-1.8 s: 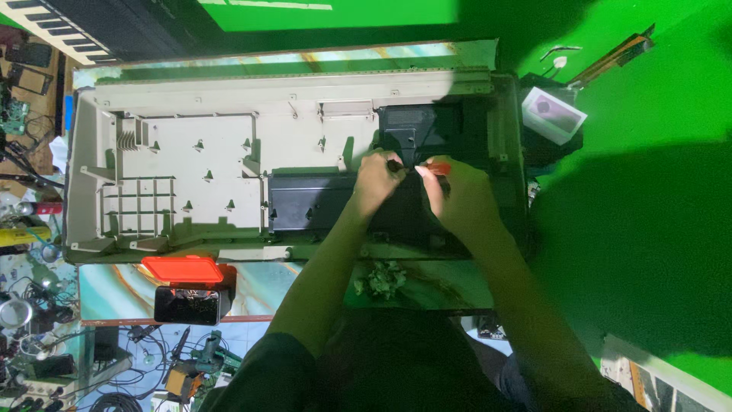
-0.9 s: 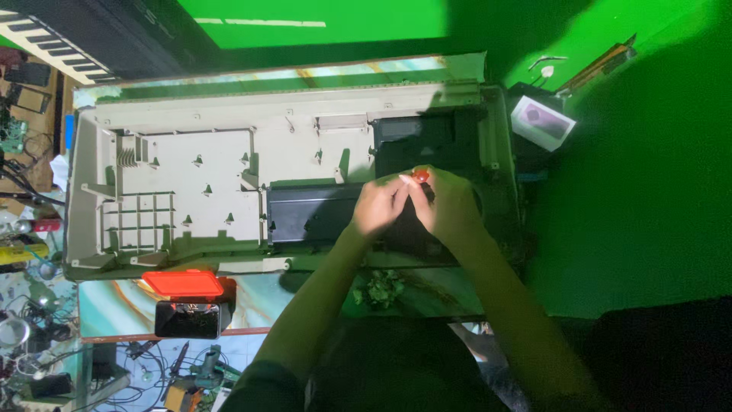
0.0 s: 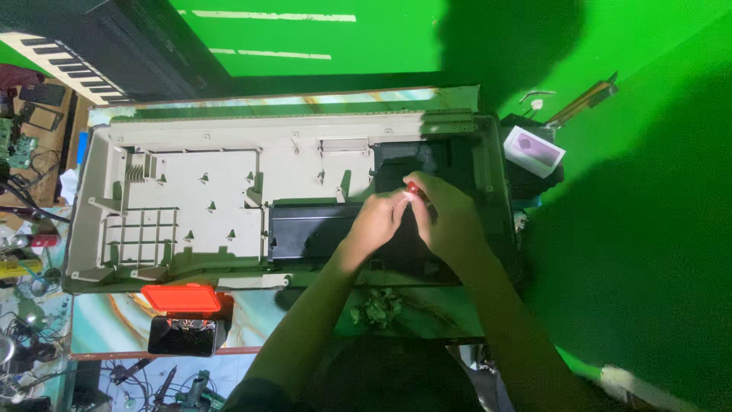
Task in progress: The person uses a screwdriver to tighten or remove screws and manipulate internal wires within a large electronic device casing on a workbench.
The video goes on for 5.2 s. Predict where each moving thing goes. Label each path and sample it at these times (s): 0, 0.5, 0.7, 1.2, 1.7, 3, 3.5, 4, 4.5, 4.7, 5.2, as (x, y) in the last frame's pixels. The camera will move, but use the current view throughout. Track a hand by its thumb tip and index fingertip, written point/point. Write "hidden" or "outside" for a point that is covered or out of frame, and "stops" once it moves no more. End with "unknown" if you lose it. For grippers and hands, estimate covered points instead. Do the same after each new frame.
left hand: (407, 201)/(412, 196) (408, 201)/(413, 192) (413, 205)/(412, 192) (411, 199)/(413, 197) (413, 193)/(415, 177) (387, 211)/(378, 195) stops

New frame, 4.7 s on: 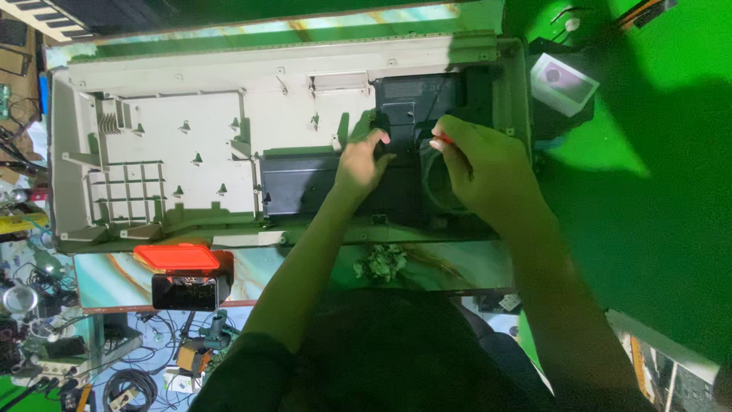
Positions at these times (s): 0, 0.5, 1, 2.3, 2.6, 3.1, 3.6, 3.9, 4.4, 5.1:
orange-handled screwdriver: (443, 140) (442, 139) (436, 144) (430, 145) (427, 139) (424, 134) (425, 138) (432, 133) (427, 133) (425, 136)
left hand: (395, 155)/(386, 136) (394, 155)/(386, 137) (398, 156)/(389, 138) (431, 155)/(432, 139) (426, 148)/(430, 131) (424, 148)/(431, 131) (428, 150)/(430, 134) (427, 145)/(430, 136) (426, 148)/(428, 137) (427, 154)/(427, 146)
right hand: (435, 144)/(440, 128) (437, 144)/(441, 126) (431, 148)/(434, 133) (440, 153)/(429, 126) (430, 147)/(426, 128) (418, 142)/(427, 126) (422, 142)/(419, 127) (423, 141)/(430, 124) (427, 139)/(423, 124) (426, 142)/(424, 125)

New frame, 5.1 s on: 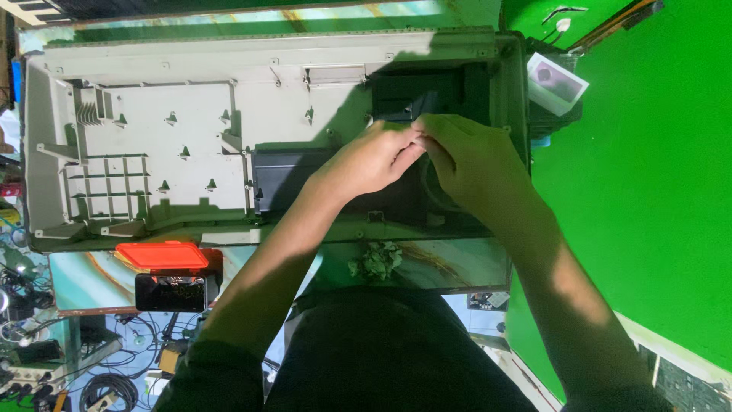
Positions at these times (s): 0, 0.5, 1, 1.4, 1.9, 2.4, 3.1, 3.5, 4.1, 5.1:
orange-handled screwdriver: (420, 134) (429, 127) (425, 131) (430, 135) (429, 134) (471, 164) (411, 238) (357, 271) (201, 355) (134, 311)
left hand: (421, 152)/(421, 144) (421, 147)/(424, 138) (422, 147)/(428, 135) (419, 151)/(410, 153) (420, 154)/(421, 149) (411, 171)/(417, 157) (346, 266)/(350, 254) (287, 321)/(286, 310) outside/(146, 406) (100, 346)/(104, 330)
right hand: (422, 140)/(420, 123) (424, 134)/(429, 112) (422, 138)/(426, 121) (418, 141)/(431, 134) (419, 142)/(432, 125) (503, 156)/(514, 151) (426, 228)/(416, 216) (361, 253)/(353, 250) (224, 319)/(223, 318) (149, 299)/(151, 291)

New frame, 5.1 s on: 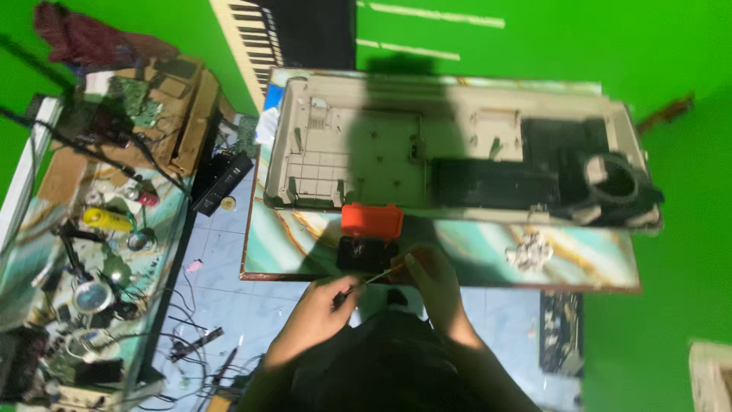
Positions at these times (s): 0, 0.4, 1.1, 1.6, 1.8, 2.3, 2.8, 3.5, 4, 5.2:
orange-handled screwdriver: (392, 268) (359, 266) (343, 260) (332, 255) (334, 248) (341, 229) (342, 228) (351, 231) (353, 221) (355, 211)
left hand: (356, 294)/(359, 282) (319, 279)/(324, 273) (322, 273)/(320, 272) (334, 263)/(328, 269) (340, 262)/(334, 264) (340, 250)/(340, 244) (339, 249)/(340, 244) (343, 251)/(346, 243) (344, 243)/(344, 238) (341, 231)/(347, 223)
right hand: (411, 258)/(406, 255) (368, 265)/(366, 261) (376, 265)/(370, 263) (358, 266)/(355, 262) (359, 271)/(357, 268) (354, 260)/(355, 262) (354, 255)/(355, 256) (354, 261)/(360, 261) (357, 255)/(360, 253) (357, 243)/(361, 243)

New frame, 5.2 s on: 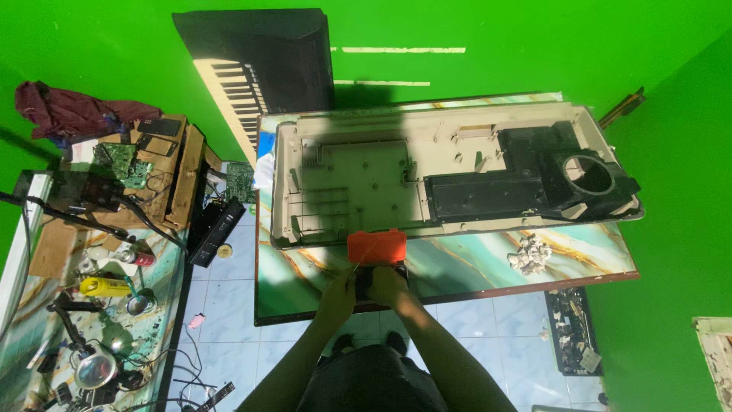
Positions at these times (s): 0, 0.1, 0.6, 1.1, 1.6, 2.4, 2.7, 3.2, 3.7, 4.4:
orange-handled screwdriver: (363, 254) (361, 257) (354, 261) (352, 243) (395, 237) outside outside outside outside outside
left hand: (352, 278)/(356, 268) (353, 279)/(356, 268) (354, 285)/(351, 281) (363, 268)/(364, 283) (401, 273)/(404, 280) (605, 359)/(593, 345) (630, 343)/(628, 329) (637, 271)/(633, 256) (648, 228)/(646, 221) (634, 203)/(631, 198)
right hand: (369, 285)/(373, 284) (366, 287)/(370, 285) (365, 289)/(371, 284) (376, 277)/(378, 265) (416, 278)/(418, 255) outside outside outside outside outside

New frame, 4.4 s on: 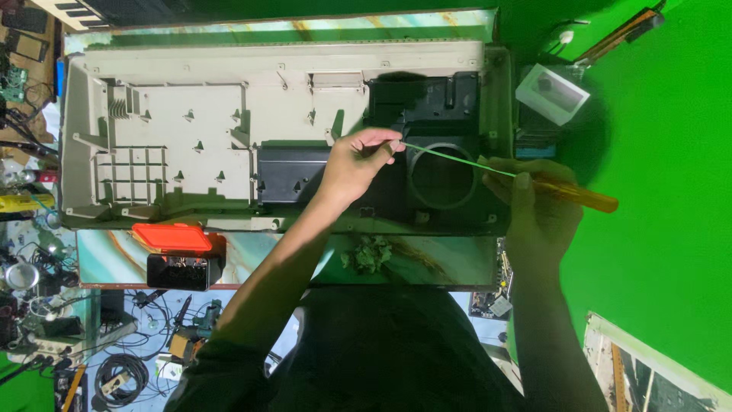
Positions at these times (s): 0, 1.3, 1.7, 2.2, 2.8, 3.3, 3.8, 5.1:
orange-handled screwdriver: (528, 181) (476, 150) (478, 147) (473, 138) (465, 136) (463, 131) (466, 128) (451, 126)
left hand: (394, 147)/(399, 138) (404, 131)/(403, 120) (407, 129)/(405, 119) (405, 125)/(407, 117) (407, 125)/(407, 115) (408, 126)/(408, 116) (405, 125)/(405, 117) (405, 120)/(405, 114)
right hand: (519, 178)/(522, 167) (468, 151)/(469, 142) (464, 145)/(464, 137) (460, 136)/(461, 127) (456, 131)/(455, 124) (452, 126)/(450, 120) (454, 123)/(453, 119) (445, 125)/(446, 118)

